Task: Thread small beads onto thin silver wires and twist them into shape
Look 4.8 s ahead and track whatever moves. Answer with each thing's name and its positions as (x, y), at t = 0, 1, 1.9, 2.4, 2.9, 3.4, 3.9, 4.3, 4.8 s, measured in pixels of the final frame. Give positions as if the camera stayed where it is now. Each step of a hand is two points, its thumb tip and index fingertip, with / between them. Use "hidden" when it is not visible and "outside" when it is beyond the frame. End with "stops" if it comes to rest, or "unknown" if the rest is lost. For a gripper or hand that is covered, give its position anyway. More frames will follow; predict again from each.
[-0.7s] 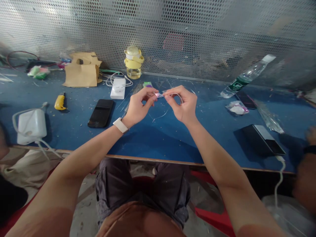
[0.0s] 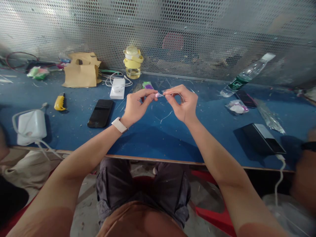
left hand: (155, 93)/(158, 93) (159, 99)/(158, 101) (157, 101)/(159, 103) (157, 103)/(156, 104) (153, 101)/(158, 103) (153, 102)/(157, 104) (153, 100)/(156, 103) (151, 100)/(154, 102) (153, 99)/(153, 103)
right hand: (166, 95)/(164, 95) (160, 101)/(160, 99) (158, 101)/(164, 107) (159, 103)/(165, 112) (161, 103)/(166, 113) (161, 104)/(166, 113) (158, 102)/(159, 108) (156, 101)/(155, 107) (155, 101)/(154, 107)

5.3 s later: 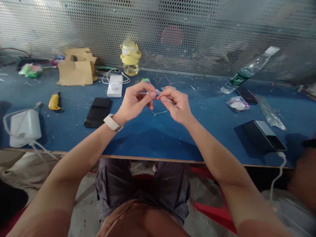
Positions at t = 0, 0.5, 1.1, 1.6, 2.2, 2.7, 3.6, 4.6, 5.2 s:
left hand: (156, 94)/(156, 95) (159, 97)/(159, 97) (159, 96)/(161, 97) (159, 97)/(160, 100) (155, 96)/(156, 101) (154, 98)/(159, 99) (156, 97)/(161, 99) (158, 100)/(159, 102) (156, 92)/(155, 96)
right hand: (161, 97)/(157, 100) (160, 97)/(156, 103) (162, 96)/(157, 102) (161, 93)/(158, 103) (159, 98)/(160, 98) (162, 98)/(156, 90) (163, 94)/(158, 93) (160, 96)/(154, 97) (161, 98)/(154, 95)

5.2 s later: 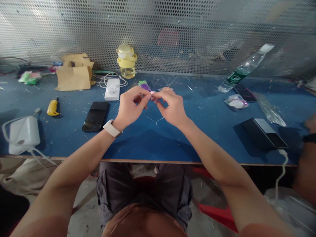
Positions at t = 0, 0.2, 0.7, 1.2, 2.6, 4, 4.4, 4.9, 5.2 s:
left hand: (151, 95)/(151, 98) (151, 95)/(152, 97) (153, 97)/(153, 99) (154, 97)/(152, 100) (149, 86)/(151, 91) (153, 94)/(152, 97) (156, 93)/(149, 104) stops
right hand: (157, 100)/(150, 97) (155, 100)/(153, 95) (149, 107)/(153, 105) (151, 109)/(153, 105) (146, 114)/(144, 96) (161, 87)/(156, 88) (160, 90)/(156, 88) (161, 88)/(158, 93) (154, 97)/(154, 95)

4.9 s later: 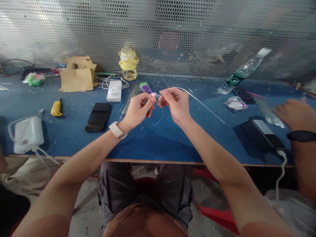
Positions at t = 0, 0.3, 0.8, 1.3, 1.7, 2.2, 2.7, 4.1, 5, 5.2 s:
left hand: (160, 97)/(152, 106) (159, 95)/(152, 107) (158, 97)/(152, 104) (158, 94)/(154, 101) (158, 94)/(154, 100) (158, 95)/(154, 100) (157, 94)/(154, 99) (157, 105)/(156, 96) (158, 103)/(155, 97) (157, 101)/(155, 97)
right hand: (162, 90)/(160, 95) (156, 99)/(156, 97) (153, 103)/(152, 105) (156, 95)/(156, 97) (155, 100)/(153, 101) (153, 101)/(153, 100) (154, 99)/(155, 100) (160, 97)/(158, 99) (159, 98)/(157, 101) (158, 98)/(157, 101)

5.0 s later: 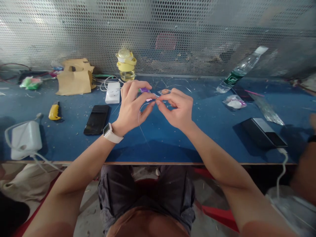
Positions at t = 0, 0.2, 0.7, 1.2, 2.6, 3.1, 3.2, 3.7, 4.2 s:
left hand: (157, 104)/(154, 99) (156, 103)/(154, 98) (156, 102)/(154, 102) (156, 102)/(154, 102) (154, 100)/(153, 100) (152, 102)/(155, 102) stops
right hand: (158, 99)/(156, 103) (157, 99)/(156, 102) (157, 102)/(156, 105) (156, 103)/(155, 106) (154, 100)/(154, 104) (163, 97)/(156, 100) (161, 101)/(155, 95) (167, 94)/(155, 103) (156, 117)/(158, 99)

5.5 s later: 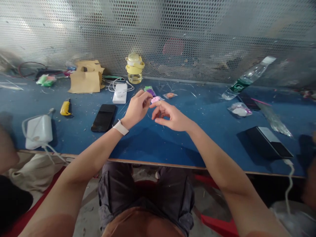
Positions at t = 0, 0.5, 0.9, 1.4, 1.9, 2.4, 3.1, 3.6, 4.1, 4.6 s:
left hand: (149, 100)/(152, 101) (155, 103)/(159, 104) (158, 104)/(161, 105) (156, 102)/(160, 104) (154, 102)/(159, 103) (155, 105)/(160, 106) (160, 101)/(157, 107) (159, 103)/(158, 110) (158, 102)/(158, 109) (158, 99)/(154, 99)
right hand: (154, 119)/(148, 109) (162, 115)/(161, 89) (163, 107)/(161, 97) (159, 107)/(160, 106) (155, 111)/(160, 102) (161, 104)/(160, 104) (162, 104)/(159, 105) (168, 98)/(158, 101) (165, 99)/(157, 100) (160, 107)/(154, 102)

